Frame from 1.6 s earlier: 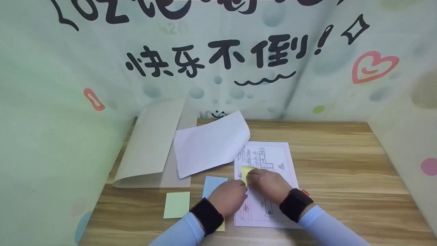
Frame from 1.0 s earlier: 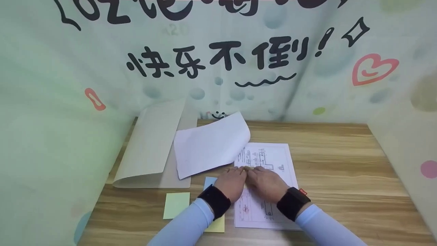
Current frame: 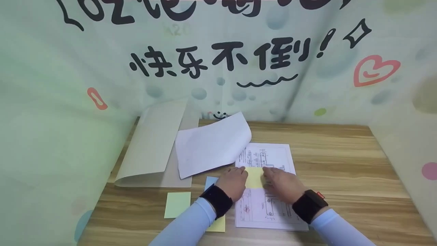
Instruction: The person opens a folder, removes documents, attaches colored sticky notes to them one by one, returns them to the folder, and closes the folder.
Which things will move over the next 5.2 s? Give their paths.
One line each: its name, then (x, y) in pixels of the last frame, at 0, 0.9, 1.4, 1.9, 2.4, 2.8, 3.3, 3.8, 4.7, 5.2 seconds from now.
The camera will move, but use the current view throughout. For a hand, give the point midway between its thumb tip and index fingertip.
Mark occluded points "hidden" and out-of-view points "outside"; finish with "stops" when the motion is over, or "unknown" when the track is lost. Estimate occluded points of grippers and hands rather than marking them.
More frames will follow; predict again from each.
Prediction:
blue sticky note pad: (210, 182) (220, 189) (223, 185) (239, 190) (252, 188) (252, 189) (250, 192) (251, 194) (250, 197) (236, 189)
blue sticky note: hidden hidden hidden hidden hidden hidden (251, 185) (251, 183) (257, 182) (274, 168)
left hand: (244, 174) (211, 183) (220, 173) (238, 173) (245, 177) (245, 178) (246, 179) (246, 184) (245, 187) (231, 178)
right hand: (262, 172) (263, 173) (264, 176) (245, 194) (252, 193) (252, 195) (254, 191) (255, 185) (263, 176) (278, 163)

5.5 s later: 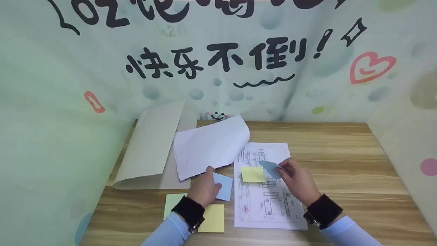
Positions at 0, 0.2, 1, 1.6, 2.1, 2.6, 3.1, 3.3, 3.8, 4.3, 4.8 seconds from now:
blue sticky note: (271, 169) (272, 168) (273, 175) (270, 177) (269, 177) (274, 178) stops
left hand: (217, 173) (214, 177) (245, 181) (261, 175) (264, 171) (262, 172) (261, 172) (261, 173) (262, 175) (258, 203) (261, 217)
right hand: (276, 165) (276, 165) (276, 173) (271, 173) (268, 171) (279, 173) (288, 174) (279, 192) (274, 214) (275, 216) (278, 216)

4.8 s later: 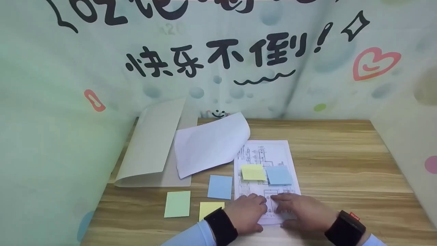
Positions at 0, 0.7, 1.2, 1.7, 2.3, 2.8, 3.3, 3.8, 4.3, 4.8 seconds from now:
green sticky note pad: (178, 204) (178, 204) (178, 204) (178, 204) (178, 204) (178, 204) (178, 204) (179, 206) (176, 211) (195, 202)
white sheet with technical drawing: (266, 182) (266, 182) (266, 179) (262, 159) (219, 138) (211, 142) stops
left hand: (262, 215) (258, 211) (257, 203) (239, 161) (194, 144) (188, 155) (193, 162) (178, 194) (178, 194) (206, 180)
right hand: (279, 213) (280, 210) (271, 208) (273, 212) stops

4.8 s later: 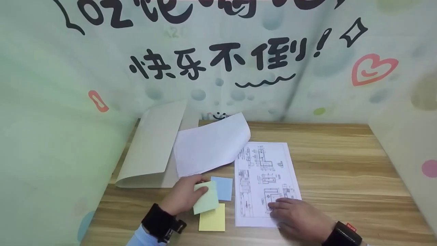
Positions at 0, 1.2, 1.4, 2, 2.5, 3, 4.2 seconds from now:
green sticky note pad: (206, 197) (249, 195) (249, 196) (249, 200) (251, 202) (252, 204) (236, 203)
green sticky note: hidden hidden hidden (248, 191) (249, 189) (258, 189) (269, 176)
left hand: (208, 180) (243, 184) (244, 185) (246, 187) (245, 189) (245, 192) (230, 189)
right hand: (274, 215) (250, 199) (249, 200) (252, 193) (255, 189) (261, 182) (275, 170)

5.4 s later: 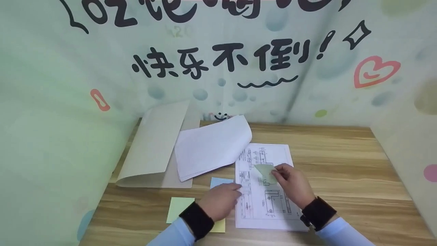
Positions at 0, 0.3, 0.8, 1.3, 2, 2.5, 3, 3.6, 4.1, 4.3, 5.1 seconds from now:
green sticky note: (266, 172) (259, 170) (253, 173) (254, 172) (251, 172) (257, 176) stops
left hand: (236, 192) (244, 197) (245, 196) (247, 170) (248, 170) (248, 172) (246, 171) (245, 171) (241, 180) (247, 194) (254, 221)
right hand: (270, 168) (263, 163) (255, 176) (252, 175) (252, 169) (265, 169) (263, 169) (271, 170) (272, 174) (272, 175) (278, 179)

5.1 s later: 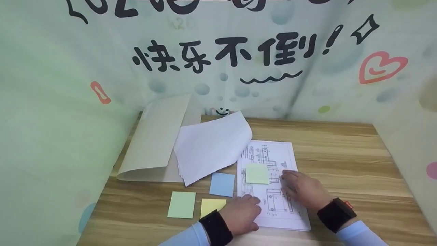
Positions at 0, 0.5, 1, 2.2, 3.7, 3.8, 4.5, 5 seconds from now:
yellow sticky note pad: (211, 206) (211, 206) (211, 206) (211, 206) (221, 214) (224, 207) (252, 204) (252, 200)
white sheet with technical drawing: (270, 184) (270, 179) (270, 172) (212, 143) stops
left hand: (256, 217) (253, 209) (247, 191) (186, 161) (212, 201) (216, 193) (243, 183) (242, 181)
right hand: (281, 176) (283, 173) (304, 159) (279, 186) (280, 187) (279, 187) (245, 200) (248, 201)

